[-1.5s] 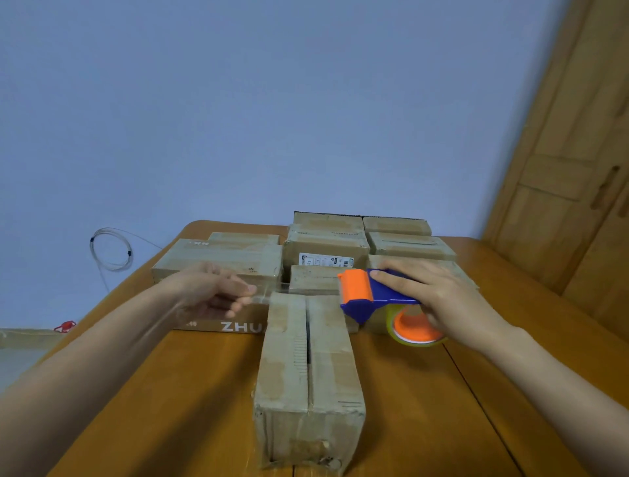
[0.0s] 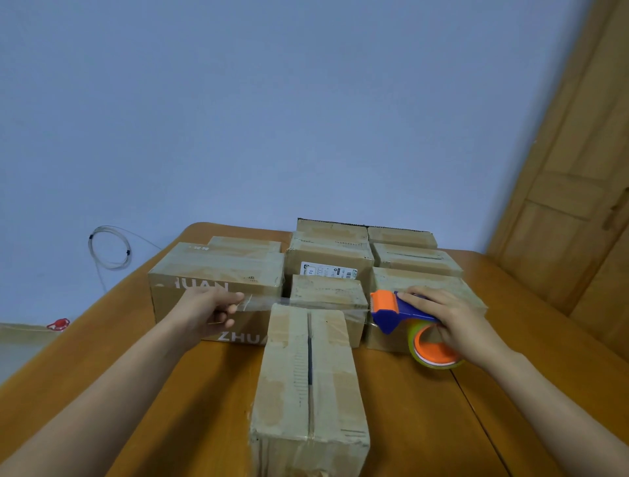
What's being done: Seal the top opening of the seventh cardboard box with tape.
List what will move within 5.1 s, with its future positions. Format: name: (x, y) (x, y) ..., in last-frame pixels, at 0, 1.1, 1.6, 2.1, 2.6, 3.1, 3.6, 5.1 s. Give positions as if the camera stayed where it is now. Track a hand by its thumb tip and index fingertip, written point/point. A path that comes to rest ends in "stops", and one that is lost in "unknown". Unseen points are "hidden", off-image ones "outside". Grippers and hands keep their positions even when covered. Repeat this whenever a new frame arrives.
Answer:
narrow cardboard box: (310, 393) (287, 414) (280, 428) (273, 442) (272, 446) (243, 434) (239, 432) (234, 434)
blue and orange tape dispenser with tape roll: (415, 326) (391, 388) (389, 394) (388, 400) (387, 404) (360, 426) (362, 444) (347, 404)
left hand: (242, 300)/(232, 305) (266, 359)/(271, 365) unknown
right hand: (428, 323)/(400, 288) (408, 395)/(379, 345) unknown

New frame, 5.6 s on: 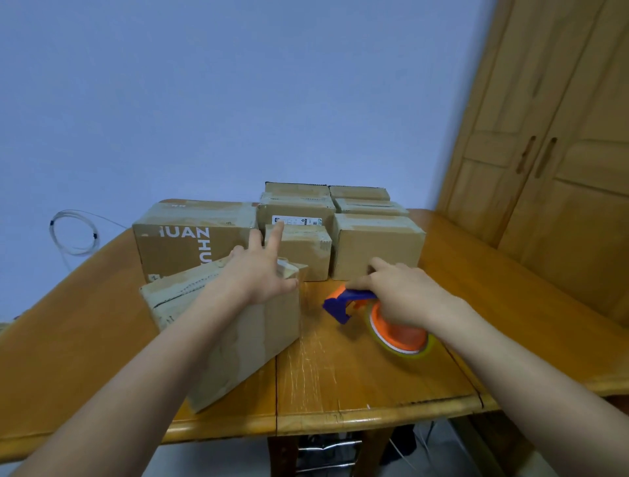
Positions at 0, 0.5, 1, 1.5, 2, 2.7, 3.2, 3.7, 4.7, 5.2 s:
narrow cardboard box: (228, 329) (224, 326) (217, 325) stops
blue and orange tape dispenser with tape roll: (378, 315) (373, 321) (362, 323) (369, 323) stops
left hand: (301, 276)/(282, 217) (298, 304)/(294, 227) (280, 327)/(303, 236) (300, 283)/(284, 251) (283, 273)/(281, 250) (280, 270)/(281, 257) (282, 266)/(287, 256) (282, 266)/(284, 254) stops
right hand: (378, 291)/(337, 284) (379, 323)/(365, 297) (361, 293)/(358, 255) (308, 302)/(300, 263) (295, 320)/(286, 275) (286, 267)/(280, 262) (291, 268)/(287, 273) (298, 287)/(284, 272) (287, 305)/(289, 309) (288, 306)/(288, 308)

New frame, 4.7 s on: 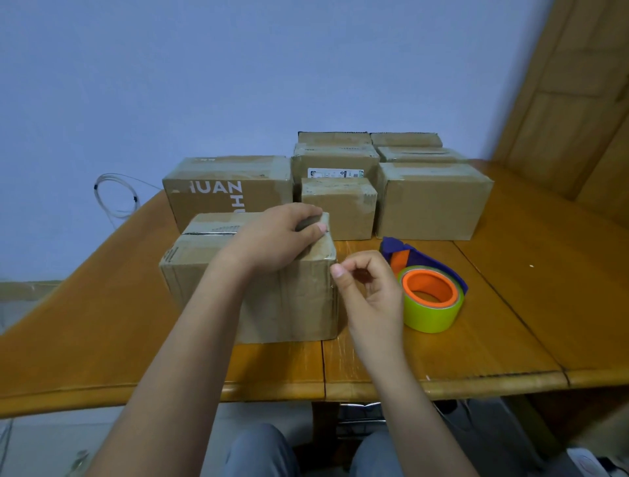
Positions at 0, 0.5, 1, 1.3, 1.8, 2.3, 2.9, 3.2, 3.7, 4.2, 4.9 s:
narrow cardboard box: (255, 280) (256, 279) (254, 279) (257, 278) (256, 279) (256, 277) (257, 282) (256, 283) (255, 284) (307, 289) (333, 276)
left hand: (326, 220)/(324, 203) (325, 221)/(325, 203) (325, 221)/(325, 203) (326, 221)/(327, 205) (328, 223)/(326, 208) (326, 224)/(322, 207) (326, 224)/(324, 207) (325, 225)/(322, 212) (327, 223)/(325, 208) (350, 243)/(357, 234) (344, 232)/(336, 206)
right hand: (335, 264)/(338, 269) (335, 265)/(335, 267) (334, 267)/(336, 256) (338, 271)/(336, 272) (327, 273)/(336, 268) (323, 266)/(326, 237) (338, 264)/(334, 235) (332, 250)/(329, 216) (344, 252)/(329, 234) (352, 186)/(335, 185) (346, 214)/(329, 201)

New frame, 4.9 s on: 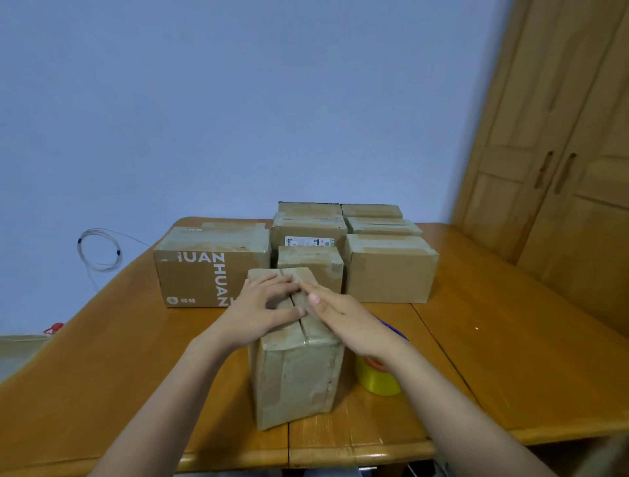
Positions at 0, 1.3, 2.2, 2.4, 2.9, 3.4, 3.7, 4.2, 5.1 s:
narrow cardboard box: (295, 349) (290, 309) (281, 290) stops
blue and orange tape dispenser with tape roll: (379, 366) (376, 325) (351, 245) (352, 239) (349, 220) (351, 222) (349, 221) (365, 237) (398, 279)
left hand: (306, 308)/(305, 280) (302, 293)/(309, 285) (298, 200)/(313, 243) (307, 209)/(314, 233) (308, 220)/(304, 231) (305, 224)/(310, 229) (309, 220)/(310, 227) (291, 220)/(290, 230) (251, 250)/(243, 264)
right hand: (307, 295)/(297, 278) (378, 321)/(361, 299) (369, 240)/(338, 205) (374, 235)/(338, 203) (365, 206)/(338, 191) (366, 213)/(341, 192) (366, 209)/(339, 191) (386, 239)/(348, 207) (413, 288)/(380, 248)

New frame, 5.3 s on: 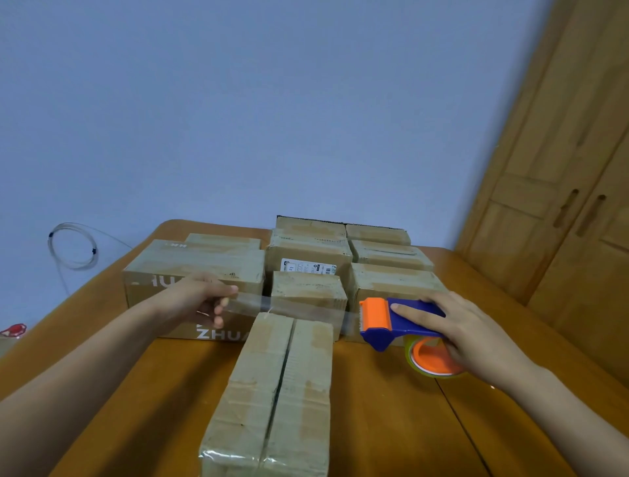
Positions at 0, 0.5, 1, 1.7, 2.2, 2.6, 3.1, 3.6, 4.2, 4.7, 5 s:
narrow cardboard box: (272, 399) (272, 399) (278, 402) (264, 412) (210, 407) (204, 403) (203, 408) (204, 412) (204, 406) (202, 399) (198, 399)
blue and orange tape dispenser with tape roll: (413, 334) (400, 352) (374, 378) (369, 378) (323, 401) (325, 426) (339, 415) (368, 427) (389, 403) stops
left hand: (238, 287)/(224, 308) (239, 312)/(226, 331) (251, 339)/(256, 353) (236, 308)/(239, 332) (316, 349)/(264, 293) (303, 356)/(261, 287) (302, 358)/(260, 293) (298, 360)/(259, 303) (294, 397)/(293, 301) (283, 401)/(286, 301) (279, 394)/(287, 304)
right hand: (428, 348)/(395, 300) (424, 368)/(384, 317) (383, 383)/(373, 348) (381, 412)/(365, 346) outside/(332, 383) (351, 429)/(331, 360) (353, 383)/(314, 359) (377, 408)/(343, 385) (348, 353)/(333, 312) (308, 364)/(290, 333) (305, 365)/(289, 332)

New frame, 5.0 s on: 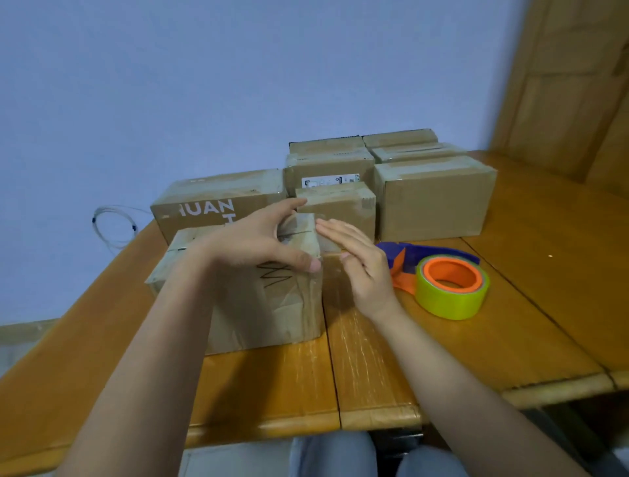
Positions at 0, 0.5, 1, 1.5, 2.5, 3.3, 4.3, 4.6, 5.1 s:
left hand: (318, 265)/(311, 197) (322, 269)/(312, 199) (333, 273)/(318, 198) (329, 274)/(313, 189) (330, 272)/(313, 191) (332, 269)/(314, 195) (329, 265)/(313, 192) (329, 265)/(314, 193) (328, 270)/(314, 193)
right hand: (341, 247)/(319, 223) (337, 263)/(319, 230) (338, 265)/(324, 232) (344, 250)/(319, 244) (321, 219)/(315, 226) (321, 236)/(310, 224) (336, 232)/(317, 236) (327, 241)/(320, 256) (330, 243)/(322, 262)

